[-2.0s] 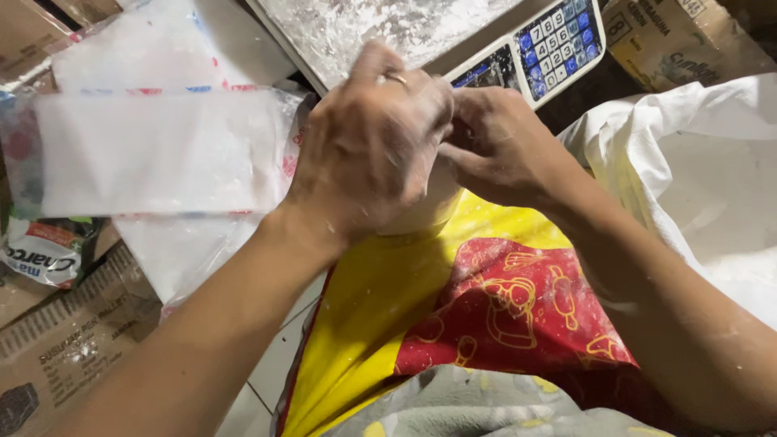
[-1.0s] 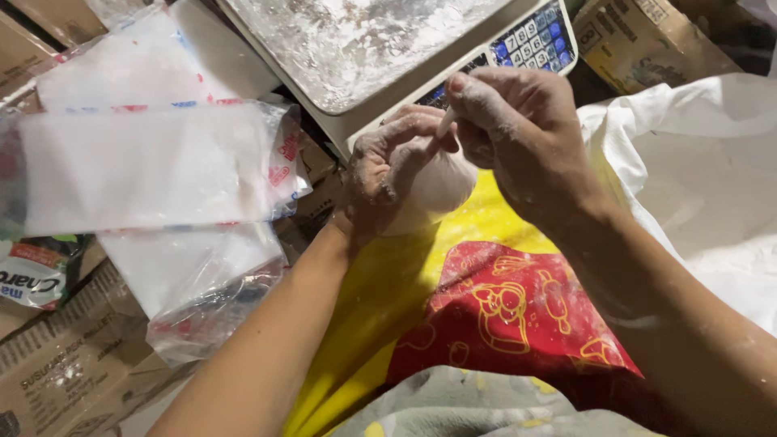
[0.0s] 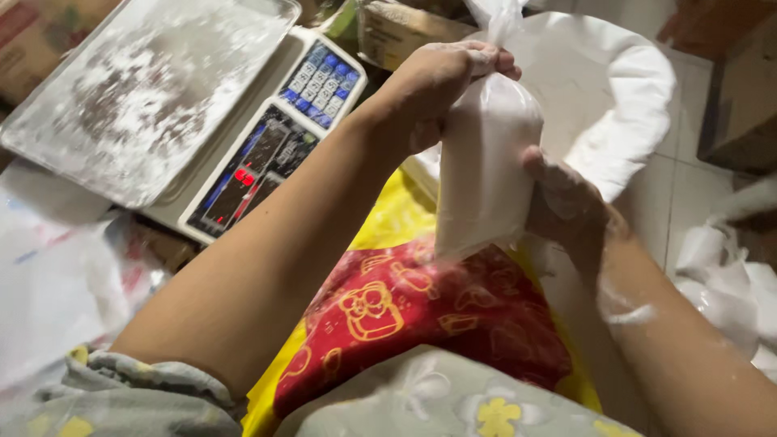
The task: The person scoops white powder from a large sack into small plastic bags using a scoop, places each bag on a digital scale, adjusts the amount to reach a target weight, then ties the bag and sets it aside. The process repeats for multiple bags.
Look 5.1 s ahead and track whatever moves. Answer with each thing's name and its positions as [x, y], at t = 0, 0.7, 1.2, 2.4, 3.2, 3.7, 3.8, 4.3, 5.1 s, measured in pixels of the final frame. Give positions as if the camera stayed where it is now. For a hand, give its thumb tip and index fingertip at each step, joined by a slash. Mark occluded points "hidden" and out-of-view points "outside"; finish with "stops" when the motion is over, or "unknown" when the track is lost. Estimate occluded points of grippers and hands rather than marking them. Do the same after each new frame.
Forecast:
tied plastic bag of white powder: [488, 164] [625, 305] hidden hidden hidden hidden hidden hidden hidden
open clear plastic bag: hidden hidden hidden hidden hidden hidden hidden [115, 272] [262, 192]
left hand: [493, 54]/[515, 72] [690, 268]/[675, 238] [659, 341]/[663, 322] [589, 173]/[561, 230] [305, 201]/[308, 140] [117, 261]/[47, 262] [85, 271]/[38, 265] [53, 272]/[44, 277] [192, 237]/[162, 242]
right hand: [539, 153]/[478, 144] [756, 278]/[720, 263] outside [758, 196]/[720, 221] [505, 117]/[510, 105] [178, 248]/[166, 239] [144, 262]/[135, 254] [124, 265]/[149, 265] [312, 113]/[312, 116]

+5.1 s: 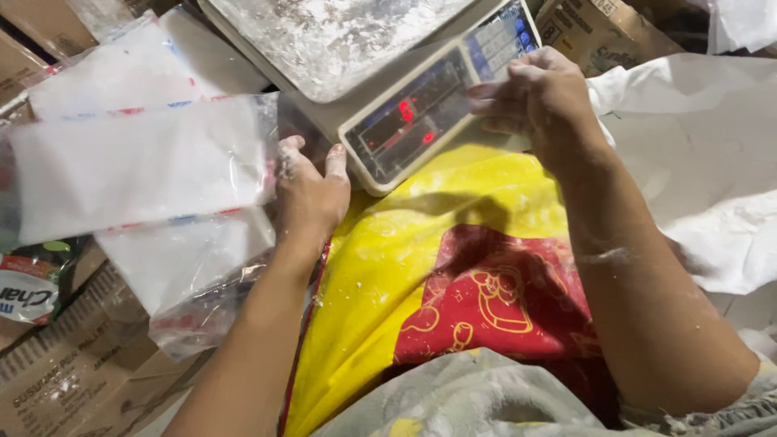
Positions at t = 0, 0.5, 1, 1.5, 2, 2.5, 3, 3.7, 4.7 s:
open clear plastic bag: [419, 127] [454, 124] [436, 157] [457, 152] [497, 92] [562, 75] [544, 41] [539, 65] [539, 74]
left hand: [337, 148]/[302, 142] [352, 164]/[344, 158] [407, 148]/[410, 151] [457, 145]/[447, 152] [449, 89]/[460, 93] [548, 82]/[516, 72] [601, 73]/[621, 60] [620, 86]/[632, 64] [616, 86]/[626, 67]
right hand: [515, 62]/[512, 66] [567, 84]/[557, 88] [483, 109]/[487, 100] [491, 117]/[479, 128] [560, 98]/[533, 103] [621, 71]/[610, 59] [629, 128]/[621, 97] [634, 167]/[659, 143] [649, 166]/[693, 114]

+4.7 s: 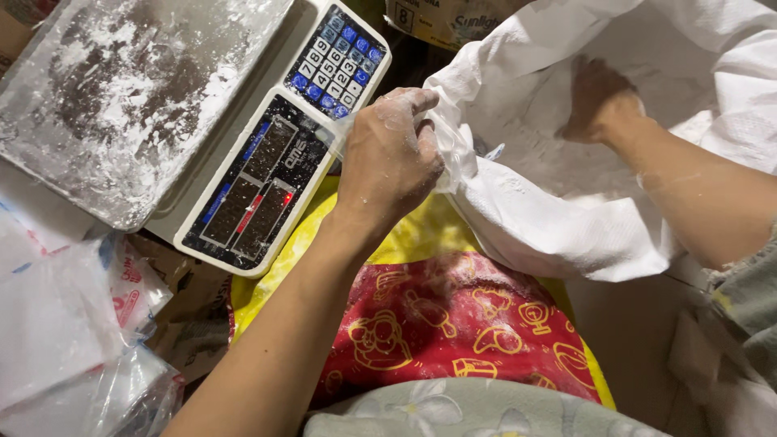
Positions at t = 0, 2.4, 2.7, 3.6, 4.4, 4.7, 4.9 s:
open clear plastic bag: [342, 136] [532, 81] [578, 111] [605, 127] [597, 129] [593, 135] [572, 135]
large translucent white scoop: hidden [677, 20] [652, 35] [688, 26] [684, 32] [696, 31] [704, 31]
left hand: [425, 122]/[434, 94] [581, 35]/[579, 37] [584, 64]/[598, 69] [604, 93]/[599, 53] [595, 107]/[602, 54] [592, 107]/[609, 69] [570, 100]/[585, 54]
right hand: [561, 133]/[587, 66] outside outside [685, 23]/outside [665, 56]/outside unknown

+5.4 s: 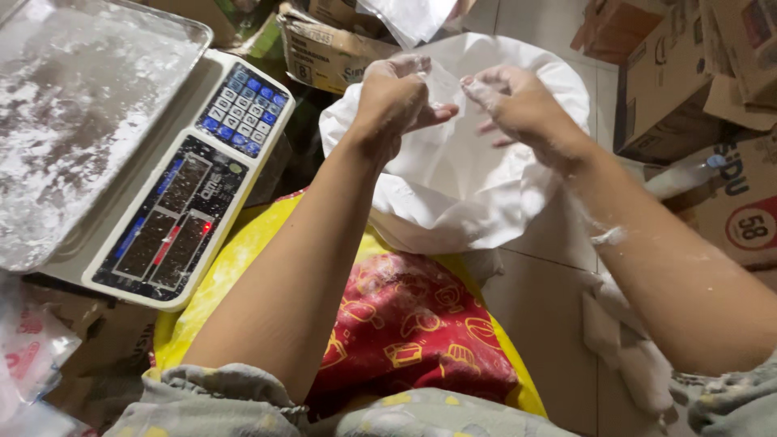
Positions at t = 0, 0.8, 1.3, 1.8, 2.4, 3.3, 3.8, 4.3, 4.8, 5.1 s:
open clear plastic bag: [435, 134] [350, 56] [75, 70] [58, 105] [48, 104] [36, 65] stops
left hand: [418, 98]/[430, 59] outside outside outside outside [347, 59]/[360, 50] [424, 205]/[442, 147] [406, 225]/[406, 223] [414, 235]/[407, 230] [427, 236]/[415, 220]
right hand: [467, 90]/[479, 82] outside outside outside [112, 47]/[130, 27] [417, 97]/[417, 95] [444, 168]/[438, 159] [408, 166]/[400, 161] [416, 158]/[423, 168] [461, 159]/[467, 162]

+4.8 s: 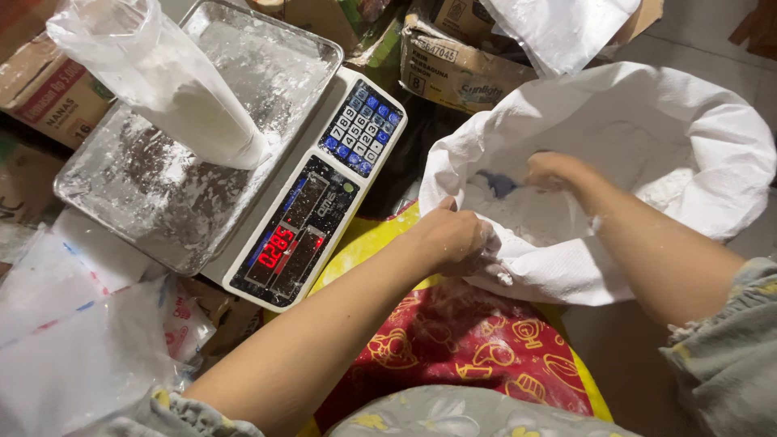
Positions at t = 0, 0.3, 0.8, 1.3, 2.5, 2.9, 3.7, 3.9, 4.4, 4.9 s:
open clear plastic bag: [176, 91] [176, 91] [176, 91] [176, 91] [189, 101] [207, 95] [213, 96] [205, 95] [204, 99] [179, 107]
blue plastic scoop: [500, 185] [502, 172] [509, 201] [505, 193] outside [110, 48] [195, 54] [195, 39] [200, 19] [201, 20]
left hand: [492, 264]/[484, 256] [507, 270]/[495, 249] [514, 265]/[498, 242] [508, 260]/[500, 241] [225, 134]/[108, 96] [230, 148]/[133, 112] [237, 134]/[140, 106] [234, 140]/[131, 110] [209, 150]/[123, 112] [179, 153]/[85, 106]
right hand: [502, 173]/[508, 183] [553, 177]/[559, 181] [543, 189]/[549, 196] [545, 198]/[550, 198] outside [151, 26]/[205, 23] [250, 15]/[269, 44] outside/[288, 27] outside/[304, 16] outside/[309, 19]

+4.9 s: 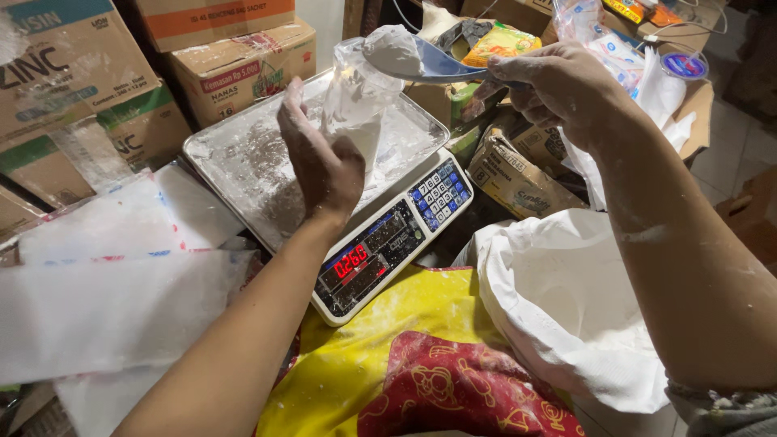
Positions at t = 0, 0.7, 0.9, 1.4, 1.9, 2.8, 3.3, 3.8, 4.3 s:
blue plastic scoop: [415, 61] [380, 88] [382, 99] [400, 97] [422, 71] [421, 68] [494, 90] [645, 243] [621, 246]
left hand: [335, 142]/[295, 83] [358, 151]/[309, 102] [364, 147]/[313, 93] [337, 143]/[306, 101] [313, 135]/[290, 103] [300, 131]/[285, 99] [396, 155]/[401, 120] [500, 210]/[523, 177] [500, 211]/[520, 179]
right hand: [497, 63]/[492, 89] [413, 90]/[430, 94] [407, 96]/[420, 112] [453, 97]/[451, 120] [488, 81]/[482, 105] [494, 75]/[509, 94] [568, 110]/[560, 133] [705, 277]/[704, 266] [689, 278]/[687, 270]

